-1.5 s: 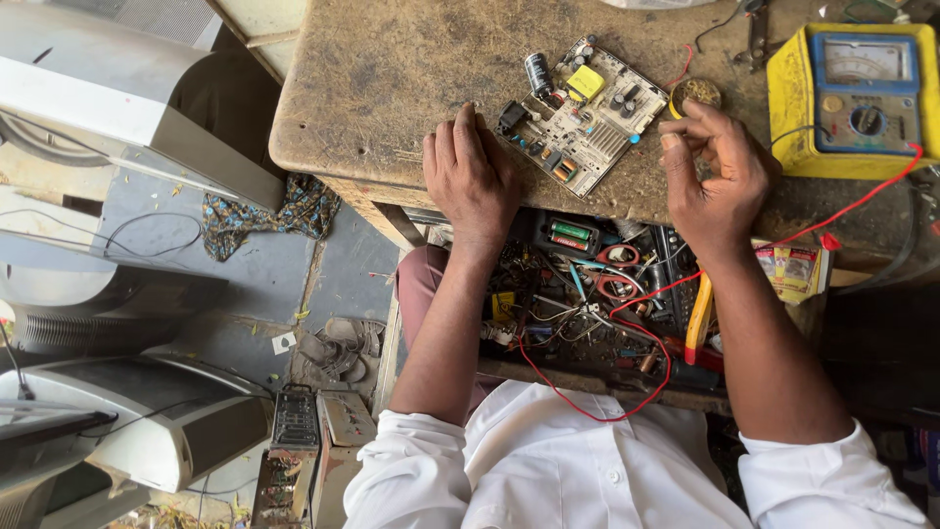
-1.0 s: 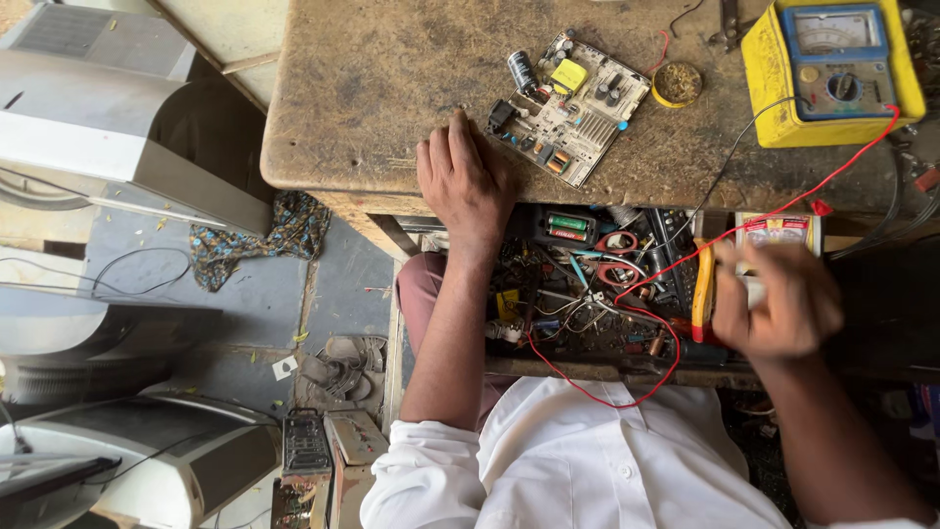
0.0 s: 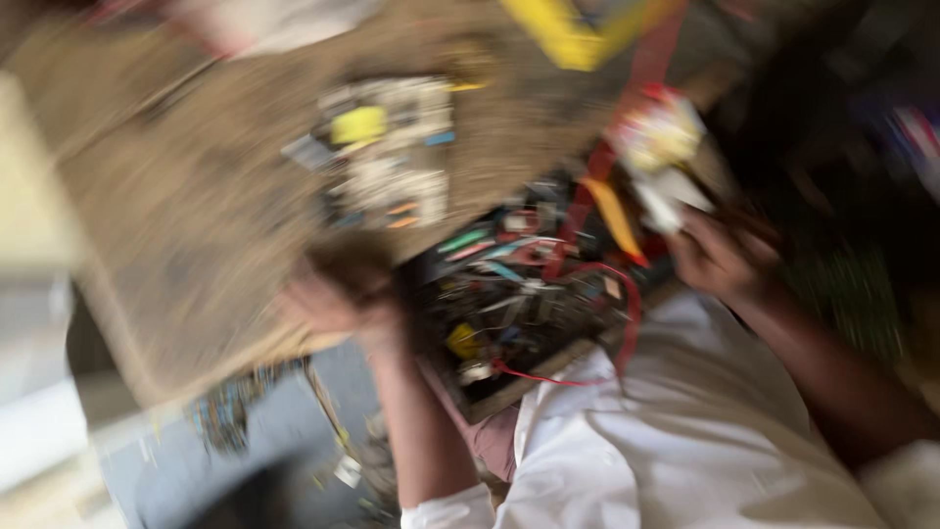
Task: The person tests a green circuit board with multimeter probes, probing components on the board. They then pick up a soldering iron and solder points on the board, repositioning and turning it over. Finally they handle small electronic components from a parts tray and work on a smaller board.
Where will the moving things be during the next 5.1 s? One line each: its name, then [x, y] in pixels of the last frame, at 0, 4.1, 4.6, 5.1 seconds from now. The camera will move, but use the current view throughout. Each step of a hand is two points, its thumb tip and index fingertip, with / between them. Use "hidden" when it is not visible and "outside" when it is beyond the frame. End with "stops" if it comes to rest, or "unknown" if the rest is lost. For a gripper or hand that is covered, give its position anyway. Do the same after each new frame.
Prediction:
large green and orange circuit board: hidden [797, 194] [851, 166] outside
right hand: [681, 228]/[686, 215] [825, 199]/[841, 207] [880, 161]/[892, 167] outside

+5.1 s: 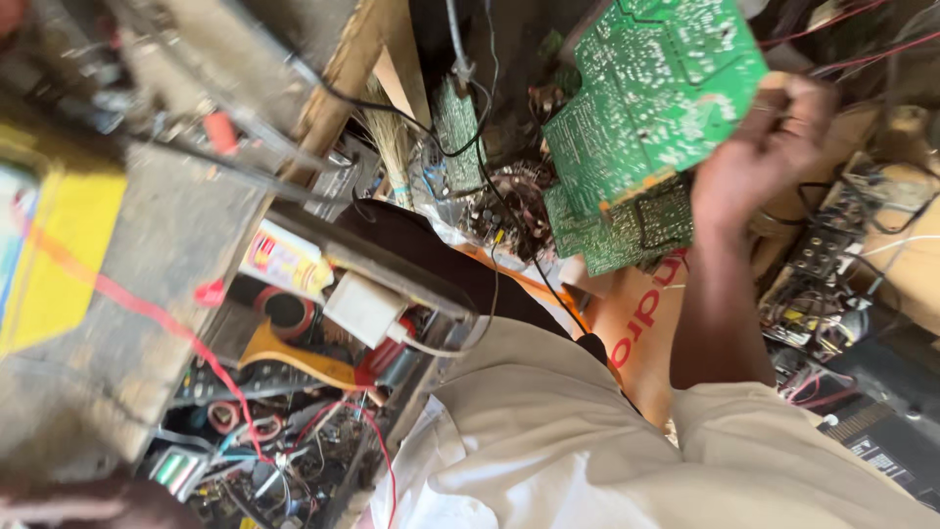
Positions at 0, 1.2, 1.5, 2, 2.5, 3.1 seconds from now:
large green and orange circuit board: [654, 96] [293, 457] [284, 462] [338, 463] [413, 434] [415, 419]
left hand: [38, 486]/[12, 483] outside outside outside outside outside
right hand: [770, 84]/[763, 94] [292, 275]/[321, 268] [273, 303]/[293, 288] [336, 183]/[308, 220] [337, 147]/[341, 220] [389, 137]/[389, 237]

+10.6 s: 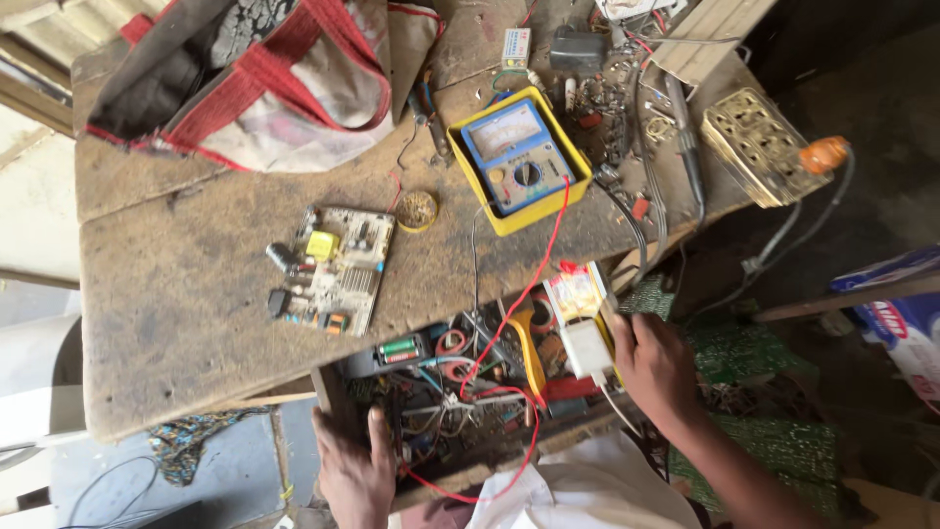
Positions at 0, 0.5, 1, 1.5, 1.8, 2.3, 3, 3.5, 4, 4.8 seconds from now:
left hand: [376, 411]/[309, 409] [379, 414]/[308, 414] [379, 411]/[309, 415] [385, 380]/[261, 379] [396, 315]/[248, 283] [356, 312]/[233, 255] [337, 304]/[228, 251] [339, 291]/[229, 258] [313, 281]/[222, 271] [294, 285]/[241, 282]
right hand: [616, 320]/[631, 335] [620, 317]/[633, 333] [622, 311]/[635, 327] [624, 308]/[640, 328] [625, 309]/[639, 324] [623, 314]/[638, 329] [620, 312]/[633, 322] [619, 316]/[631, 310] [625, 321]/[643, 299] outside

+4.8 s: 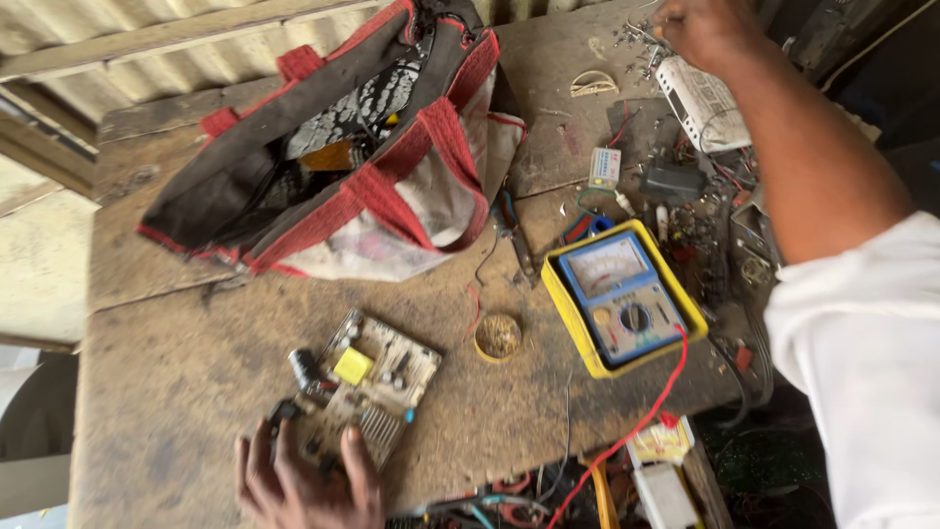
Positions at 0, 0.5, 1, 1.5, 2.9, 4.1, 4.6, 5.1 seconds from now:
small electronic component with metal legs: hidden hidden hidden [681, 325] outside outside outside outside
right hand: [642, 23]/[644, 19] [610, 29]/[607, 26] [631, 9]/[632, 7] [705, 346]/[698, 323] outside outside outside outside

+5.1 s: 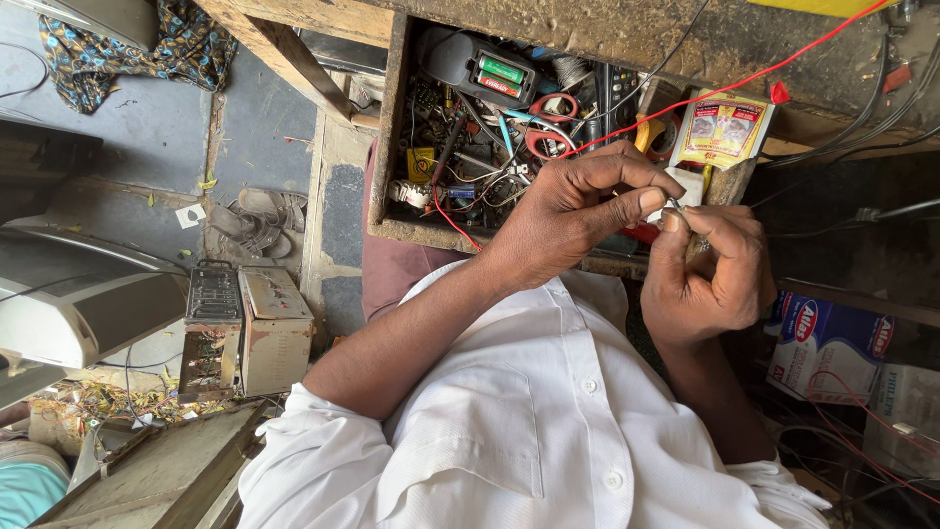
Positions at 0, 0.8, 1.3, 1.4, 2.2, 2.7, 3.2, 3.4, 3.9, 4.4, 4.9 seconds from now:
small electronic component with metal legs: [673, 206] [670, 216] [667, 217] [667, 220] [660, 212] [660, 218] [665, 215] [666, 216] stops
left hand: [658, 202]/[678, 196] [660, 214]/[677, 207] [655, 215]/[664, 213] [661, 217]/[670, 215] [653, 210]/[668, 206] [651, 216]/[671, 207] [651, 216]/[671, 204] [650, 218]/[673, 206] [652, 218]/[673, 206] [657, 224]/[676, 212] [656, 224]/[678, 209]
right hand: [674, 208]/[695, 212] [668, 219]/[695, 220] [664, 215]/[681, 219] [667, 218]/[682, 227] [661, 217]/[675, 214] [660, 223]/[673, 221] [668, 228]/[669, 225] [671, 228]/[668, 230] [670, 233]/[666, 235] [667, 228]/[675, 229] [670, 228]/[674, 231]

